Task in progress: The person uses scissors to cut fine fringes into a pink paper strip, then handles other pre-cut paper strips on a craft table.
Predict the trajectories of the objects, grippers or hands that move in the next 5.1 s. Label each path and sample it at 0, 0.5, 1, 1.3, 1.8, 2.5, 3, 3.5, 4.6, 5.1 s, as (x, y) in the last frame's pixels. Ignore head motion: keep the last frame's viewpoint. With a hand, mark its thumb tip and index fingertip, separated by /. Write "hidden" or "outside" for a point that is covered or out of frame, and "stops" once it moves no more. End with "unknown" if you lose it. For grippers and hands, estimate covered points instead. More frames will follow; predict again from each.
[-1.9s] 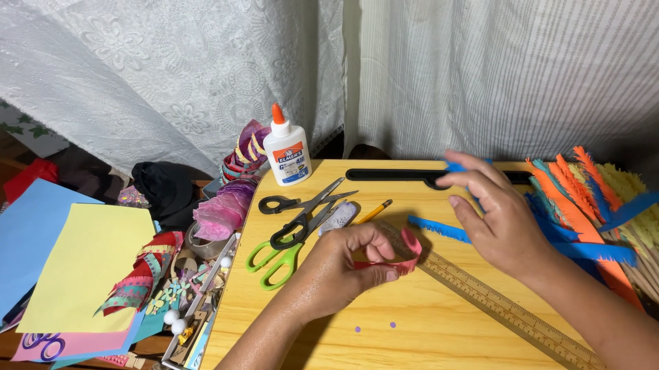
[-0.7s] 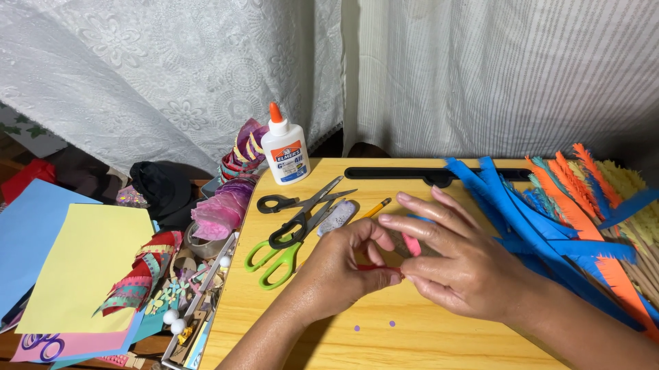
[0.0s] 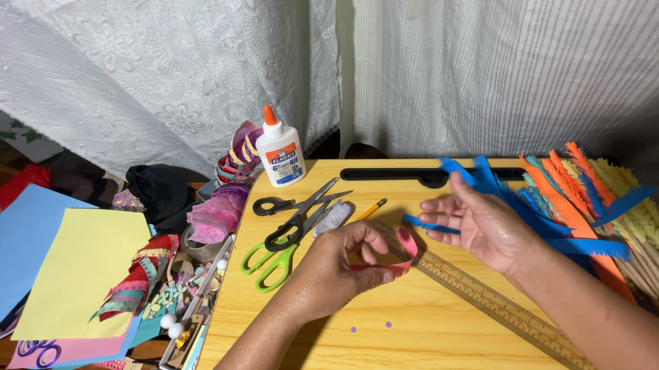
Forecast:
pink fringed paper strip: (411, 257) (397, 242) (385, 233) (382, 230) (378, 228) (414, 228) (423, 225) (426, 235) (434, 224) (387, 262)
left hand: (395, 276)/(381, 257) (386, 255)/(386, 242) (381, 244)/(379, 230) (376, 241)/(375, 224) (376, 244)/(375, 215) (391, 254)/(382, 216) (384, 252)/(375, 213) (385, 253)/(376, 213) (372, 246)/(372, 227) (386, 252)/(382, 252)
right hand: (453, 174)/(436, 195) (442, 189)/(437, 199) (428, 226)/(412, 213) (459, 180)/(397, 208) (408, 243)/(392, 250) (414, 243)/(415, 230) (423, 240)/(423, 229) (415, 253)/(415, 235) (419, 239)/(413, 224) (389, 285)/(383, 293)

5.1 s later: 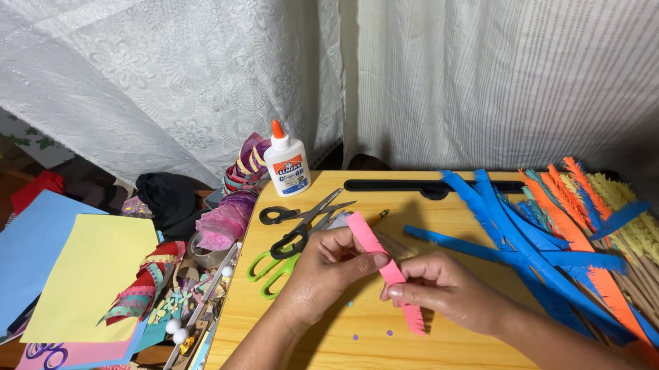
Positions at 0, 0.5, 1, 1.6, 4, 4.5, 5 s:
pink fringed paper strip: (388, 269) (390, 243) (386, 229) (391, 223) (432, 218) (424, 225) (439, 222)
left hand: (387, 260)/(384, 260) (377, 253)/(372, 244) (365, 239)/(359, 230) (362, 234)/(358, 228) unknown
right hand: (391, 292)/(384, 300) (413, 254)/(405, 247) (427, 241)/(422, 227) (428, 228)/(422, 220) (535, 164)/(529, 152) (453, 235)/(433, 220) (453, 236)/(451, 232)

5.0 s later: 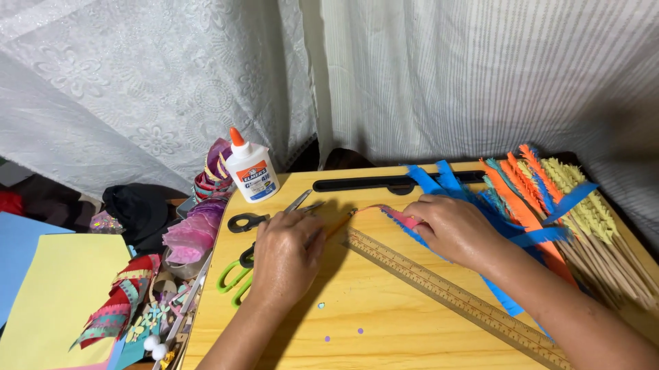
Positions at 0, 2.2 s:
pink fringed paper strip: (402, 217) (406, 230)
left hand: (321, 236)/(323, 227) (335, 282)/(342, 274)
right hand: (418, 227)/(415, 225) outside

